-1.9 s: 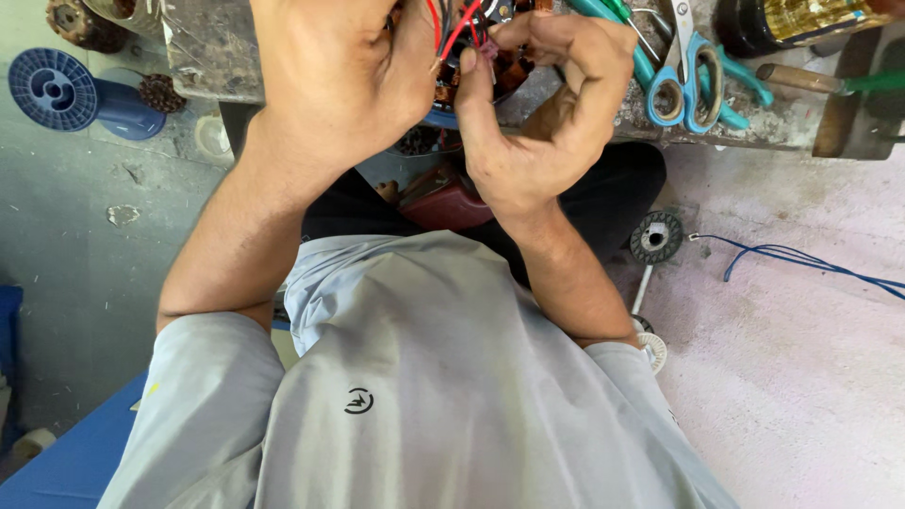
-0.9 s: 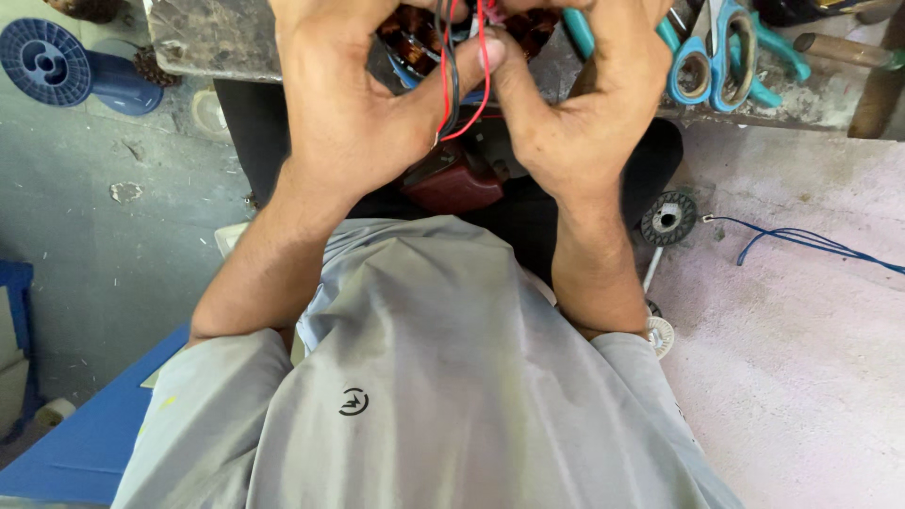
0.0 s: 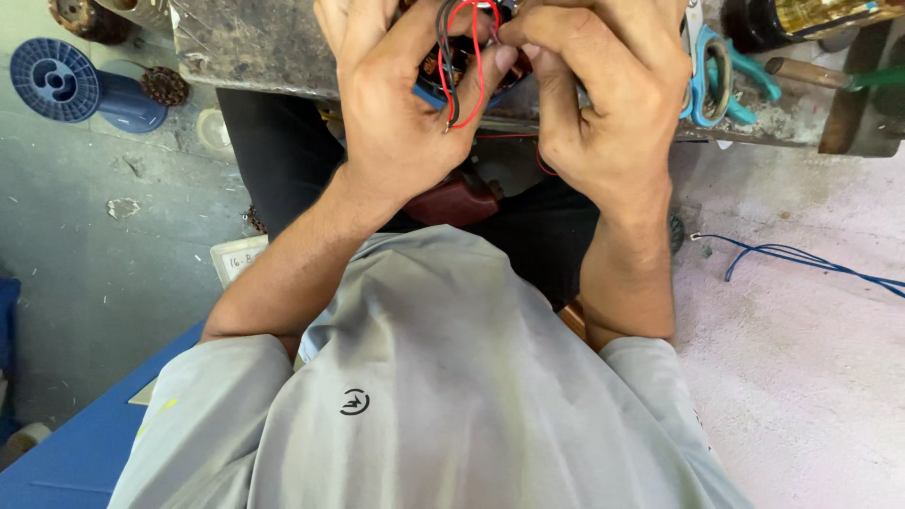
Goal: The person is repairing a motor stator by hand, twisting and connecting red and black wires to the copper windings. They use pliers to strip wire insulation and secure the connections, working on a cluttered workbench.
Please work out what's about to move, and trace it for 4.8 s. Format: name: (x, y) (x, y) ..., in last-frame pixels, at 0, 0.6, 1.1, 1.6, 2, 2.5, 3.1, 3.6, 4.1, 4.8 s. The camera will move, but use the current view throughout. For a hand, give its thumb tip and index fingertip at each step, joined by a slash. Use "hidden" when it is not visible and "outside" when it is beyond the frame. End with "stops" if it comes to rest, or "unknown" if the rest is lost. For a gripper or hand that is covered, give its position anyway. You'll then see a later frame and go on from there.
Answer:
red and black wire bundle: (460, 57) (467, 75) (480, 88) (470, 81) (471, 91) (523, 72) (582, 9) outside outside outside
left hand: (507, 54)/(477, 25) (514, 72)/(470, 34) (512, 64)/(474, 46) (505, 60)/(485, 5) (500, 63)/(481, 8) (504, 68)/(486, 14) (505, 67)/(494, 9) (506, 68)/(496, 24) (534, 73)/outside outside
right hand: (547, 44)/(526, 41) (556, 53)/(539, 25) (522, 39)/(519, 16) (516, 24)/(533, 5) (503, 40)/(518, 18) (515, 6)/outside outside outside outside outside

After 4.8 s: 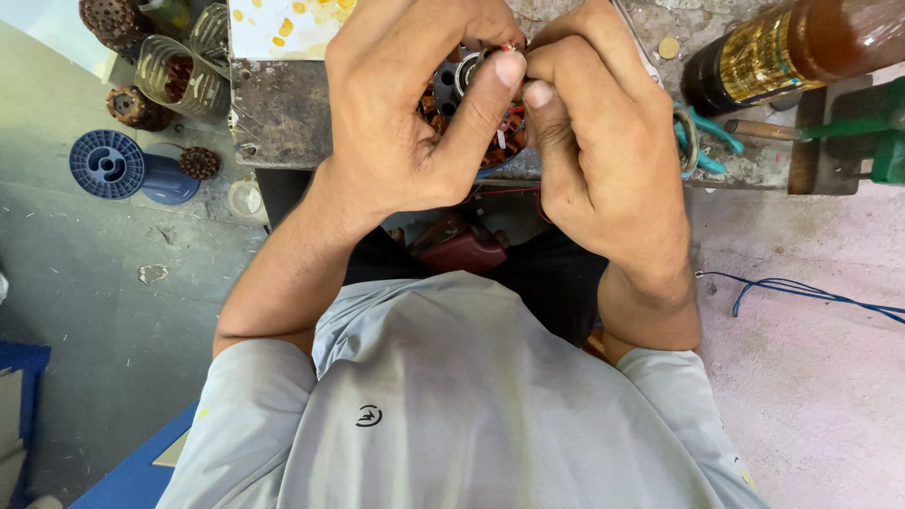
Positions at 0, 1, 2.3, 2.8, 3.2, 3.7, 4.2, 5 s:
red and black wire bundle: (512, 57) (587, 123) (587, 121) (595, 113) (593, 91) (601, 49) (570, 61) (538, 83)
left hand: (510, 50)/(507, 39) (549, 133)/(571, 97) (586, 121)/(583, 96) (569, 117)/(586, 84) (539, 102)/(578, 56) (564, 71)/(582, 33) (530, 85)/(571, 42) (511, 122)/(497, 121)
right hand: (535, 72)/(531, 88) (595, 111)/(614, 101) (601, 123)/(630, 107) (612, 98)/(632, 94) (646, 88)/(640, 65) (668, 98)/(661, 65) (660, 136)/(646, 109) (640, 148)/(621, 127)

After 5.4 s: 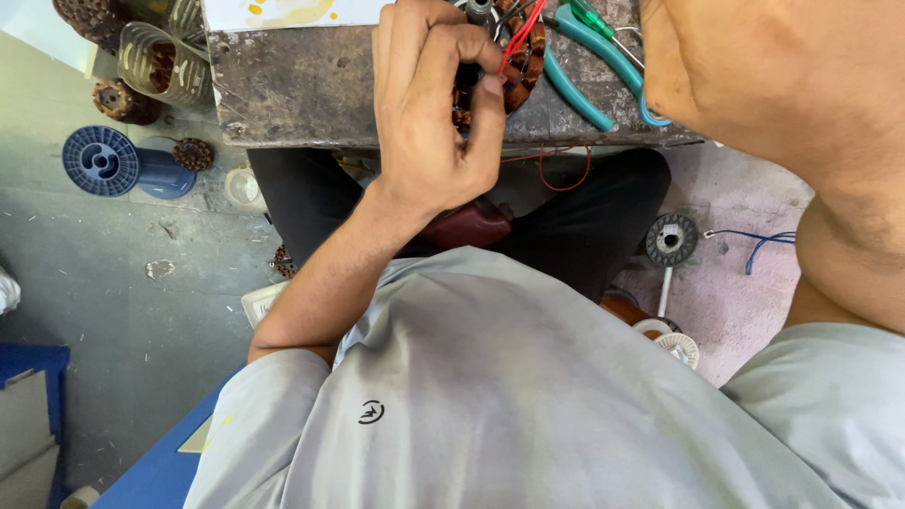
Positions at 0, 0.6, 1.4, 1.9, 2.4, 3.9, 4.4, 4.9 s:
red and black wire bundle: (523, 31) (526, 29) (518, 11) (535, 11) (555, 10) hidden (524, 16) (505, 35)
left hand: (490, 81)/(488, 62) (507, 68)/(487, 67) (544, 10)/(516, 8) (544, 4)/outside (522, 19)/outside (485, 103)/(511, 77) (493, 92)/(481, 68) (492, 94)/(481, 76)
right hand: (642, 87)/(620, 65) (636, 86)/(614, 66) (613, 90)/(593, 76) (602, 2)/outside unknown

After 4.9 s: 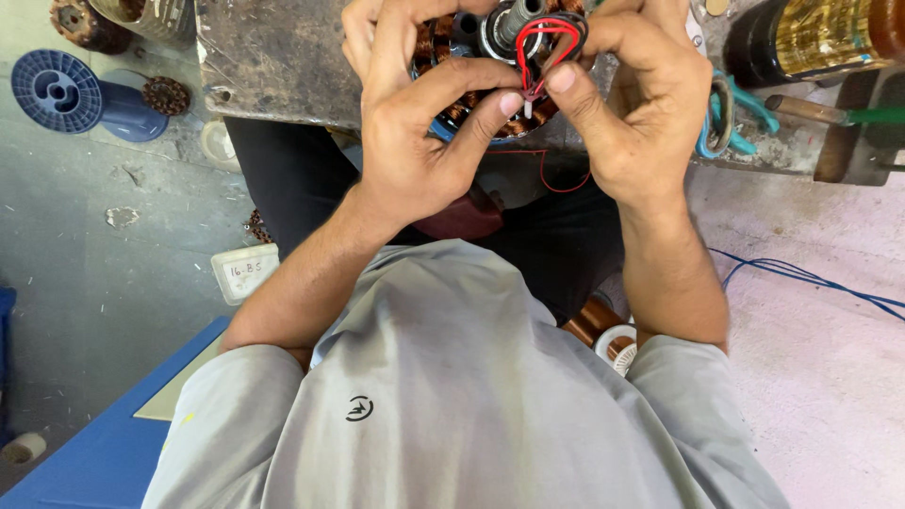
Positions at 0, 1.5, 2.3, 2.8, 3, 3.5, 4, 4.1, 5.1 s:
red and black wire bundle: (546, 35) (542, 63) (539, 32) (550, 24) (549, 49) (555, 43) (546, 32) stops
right hand: (542, 71)/(562, 58) (559, 88)/(567, 68) (538, 81)/(548, 46) (532, 83)/(540, 72) (547, 93)/(559, 56) (533, 93)/(549, 69) (531, 84)/(546, 62) (538, 78)/(540, 71) (531, 67)/(542, 74)

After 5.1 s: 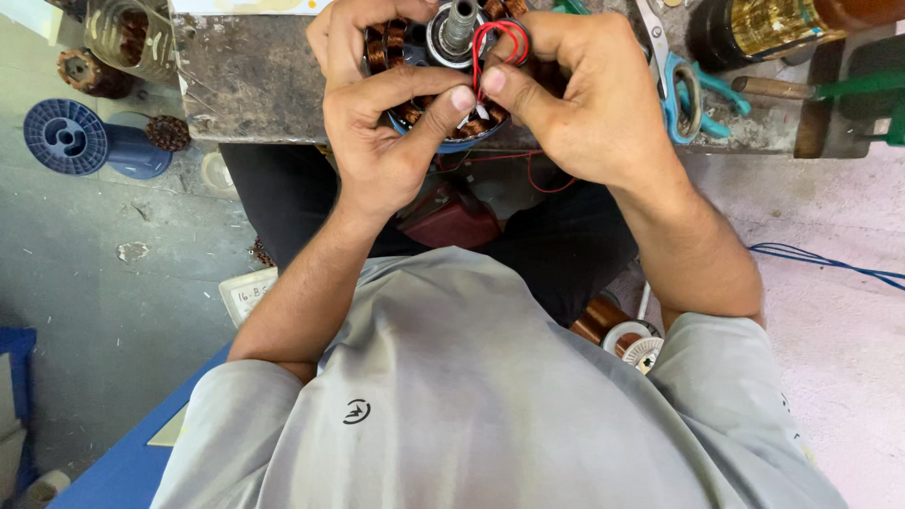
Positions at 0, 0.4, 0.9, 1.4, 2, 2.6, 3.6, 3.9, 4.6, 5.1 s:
left hand: (476, 101)/(468, 80) (470, 106)/(459, 89) (470, 108)/(458, 91) (483, 116)/(472, 87) (484, 111)/(468, 102) (476, 109)/(454, 103) (477, 89)/(477, 76) (485, 87)/(480, 69) (485, 80)/(480, 71) (482, 73)/(474, 70)
right hand: (485, 75)/(496, 80) (479, 79)/(513, 83) (485, 80)/(509, 69) (503, 86)/(520, 74) (490, 83)/(532, 85) (493, 80)/(523, 74) (499, 74)/(501, 57) (498, 65)/(498, 45) (517, 67)/(503, 37) (501, 48)/(504, 33)

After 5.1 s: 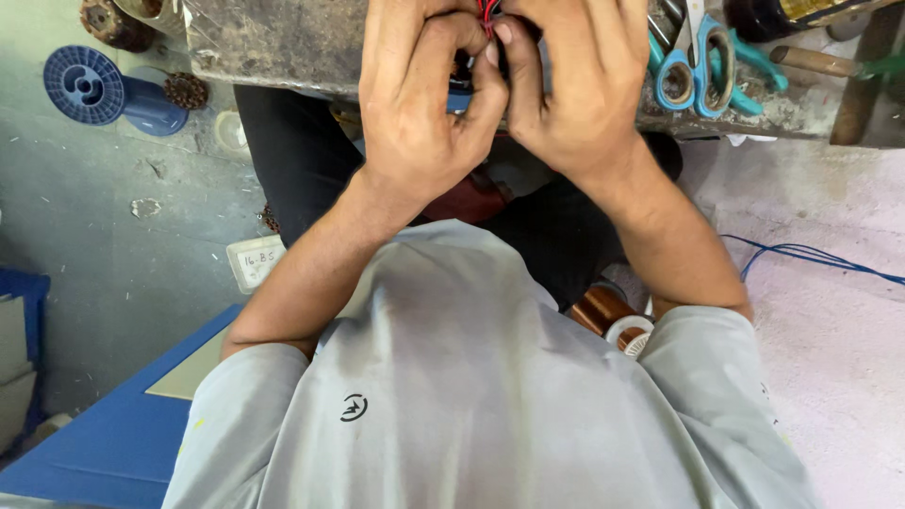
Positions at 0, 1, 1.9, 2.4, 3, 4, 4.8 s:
red and black wire bundle: (488, 11) (524, 36) (529, 113) (525, 86) (519, 95) (513, 116) (515, 120)
left hand: (487, 43)/(477, 39) (507, 91)/(510, 34) (509, 92)/(532, 57) (504, 88)/(525, 47) (504, 96)/(526, 58) (500, 92)/(523, 58) (503, 88)/(528, 55)
right hand: (510, 15)/outside (549, 90)/(559, 73) (565, 162)/(568, 146) (531, 120)/(549, 111) (528, 140)/(542, 123) (526, 166)/(533, 148) (533, 147)/(541, 151)

